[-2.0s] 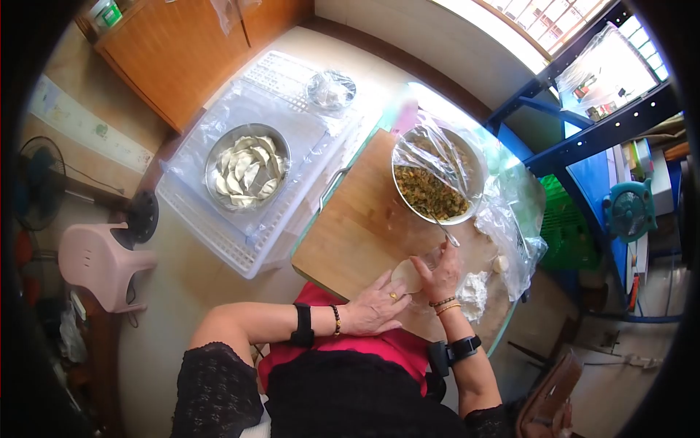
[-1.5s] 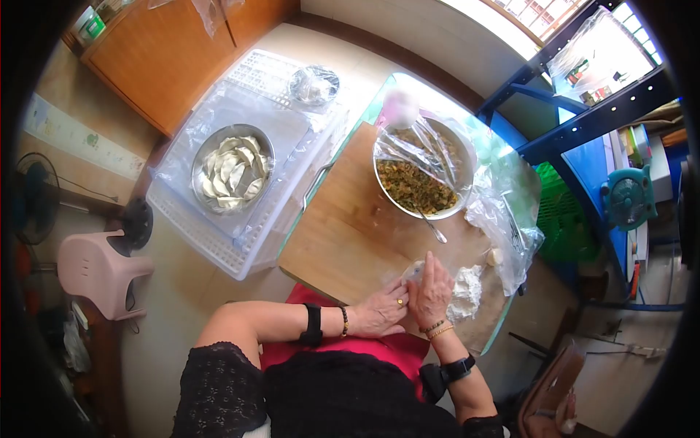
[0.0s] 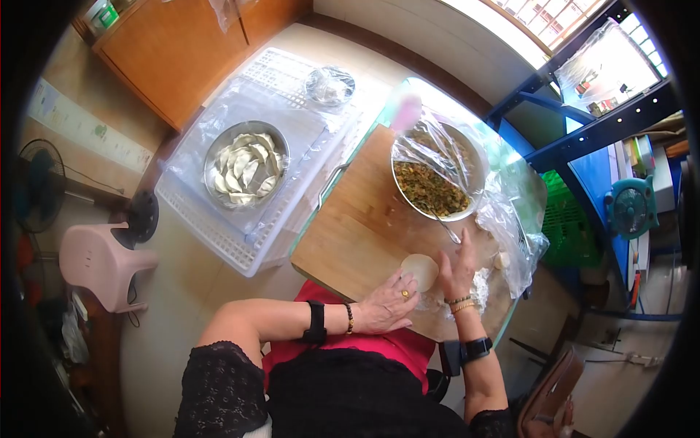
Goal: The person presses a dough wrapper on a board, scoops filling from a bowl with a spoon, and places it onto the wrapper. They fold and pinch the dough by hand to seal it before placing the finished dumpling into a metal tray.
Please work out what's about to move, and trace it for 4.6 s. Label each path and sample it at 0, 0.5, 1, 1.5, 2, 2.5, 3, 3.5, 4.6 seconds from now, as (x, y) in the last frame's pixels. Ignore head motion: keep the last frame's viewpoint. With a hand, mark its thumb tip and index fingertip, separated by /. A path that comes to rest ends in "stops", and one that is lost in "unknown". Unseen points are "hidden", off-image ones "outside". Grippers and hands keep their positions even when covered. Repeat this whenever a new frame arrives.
round dough wrapper: (419, 273) (416, 272) (413, 271) (410, 272) (428, 274) (421, 269) (414, 267) (409, 263) (418, 270)
clear drinking glass: (448, 263) (449, 259) (450, 253) (436, 260) (441, 278) (454, 268) (450, 258) (450, 252) (439, 261)
left hand: (408, 326)/(417, 295) (406, 323)/(416, 297) (395, 319)/(407, 297) (394, 319)/(405, 295) (416, 315)/(428, 290) (408, 316)/(418, 287) (410, 314)/(416, 284) (412, 309)/(415, 278) (408, 327)/(419, 299)
right hand: (437, 255)/(463, 230) (438, 251)/(463, 233) (440, 243)/(469, 225) (423, 254)/(451, 234) (430, 275)/(458, 251) (443, 260)/(473, 241) (437, 253)/(463, 234) (438, 246)/(465, 224) (427, 255)/(456, 230)

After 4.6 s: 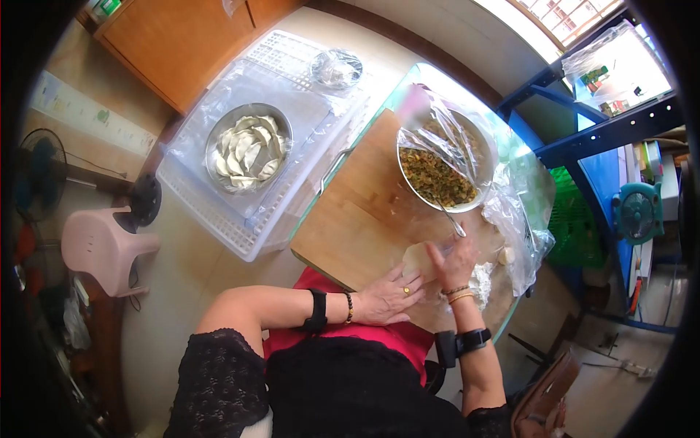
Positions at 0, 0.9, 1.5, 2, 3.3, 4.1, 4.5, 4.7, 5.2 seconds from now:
round dough wrapper: (420, 262) (415, 250) (425, 259) (433, 269) (430, 258) (427, 255) (435, 256) (433, 259) (426, 255)
clear drinking glass: (443, 253) (446, 258) (459, 259) (465, 256) (469, 263) (439, 259) (467, 257) (444, 264) (439, 260)
left hand: (407, 320)/(420, 292) (410, 309)/(420, 277) (418, 303)/(427, 270) (416, 316)/(431, 288) (413, 301)/(424, 270) (412, 305)/(424, 274) (420, 297)/(432, 268) (416, 313)/(432, 287) (415, 311)/(426, 283)
right hand: (430, 246)/(462, 222) (434, 251)/(462, 226) (449, 249)/(481, 232) (451, 247)/(484, 232) (455, 254)/(485, 238) (432, 253)/(460, 230) (457, 253)/(486, 231) (437, 264)/(463, 238) (431, 259)/(454, 230)

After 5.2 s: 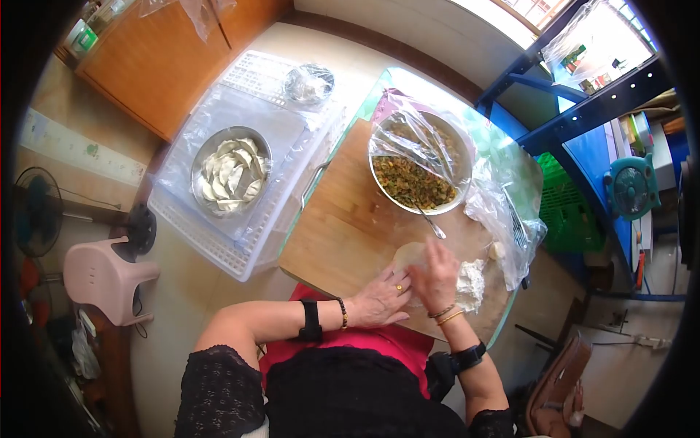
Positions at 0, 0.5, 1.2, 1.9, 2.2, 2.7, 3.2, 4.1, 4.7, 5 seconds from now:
round dough wrapper: (411, 260) (415, 256) (409, 260) (399, 253) (395, 255) (385, 246) (413, 261) (417, 260) (410, 259) (411, 259)
clear drinking glass: (424, 263) (449, 257) (428, 264) (411, 254) (440, 248) (450, 252) (430, 264) (436, 265) (432, 261) (440, 249)
left hand: (406, 316)/(414, 287) (408, 306)/(416, 277) (401, 317)/(412, 290) (391, 311)/(403, 285) (389, 306)/(397, 279) (392, 294)/(395, 265) (396, 321)/(408, 296) (401, 309)/(411, 281) (397, 310)/(405, 282) (394, 305)/(401, 278)
right hand: (417, 262)/(437, 232) (436, 253)/(461, 225) (419, 263)/(442, 233) (404, 256)/(424, 229) (426, 241)/(454, 218) (434, 249)/(464, 228) (416, 263)/(444, 238) (425, 263)/(450, 234) (421, 255)/(450, 229) (427, 245)/(458, 224)

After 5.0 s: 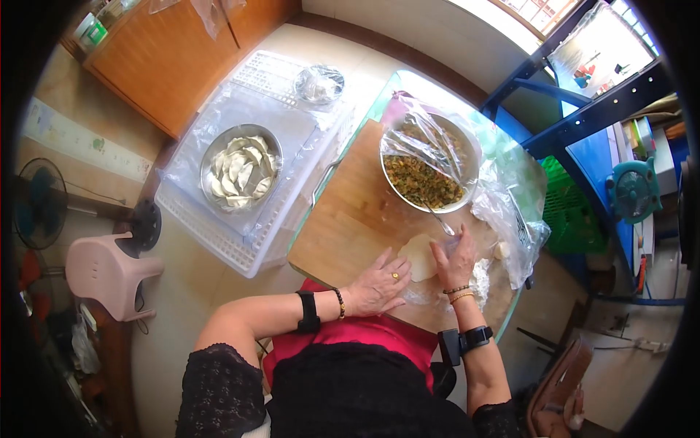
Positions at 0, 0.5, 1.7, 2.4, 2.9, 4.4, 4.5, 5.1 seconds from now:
round dough wrapper: (419, 256) (419, 255) (413, 254) (419, 257) (411, 257) (416, 254) (413, 255) (408, 270)
clear drinking glass: (447, 247) (434, 253) (443, 259) (430, 263) (423, 258) (465, 259) stops
left hand: (401, 302)/(409, 275) (405, 293)/(409, 262) (411, 303)/(418, 271) (406, 316)/(420, 289) (406, 309)/(412, 284) (382, 249)/(388, 268) (390, 247)/(395, 268) (410, 262)/(416, 266)
right hand: (434, 244)/(465, 223) (423, 251)/(449, 225) (438, 252)/(463, 228) (423, 265)/(447, 237) (415, 257)/(436, 228) (404, 274)/(406, 275) (409, 275)/(410, 278) (439, 277)/(442, 275)

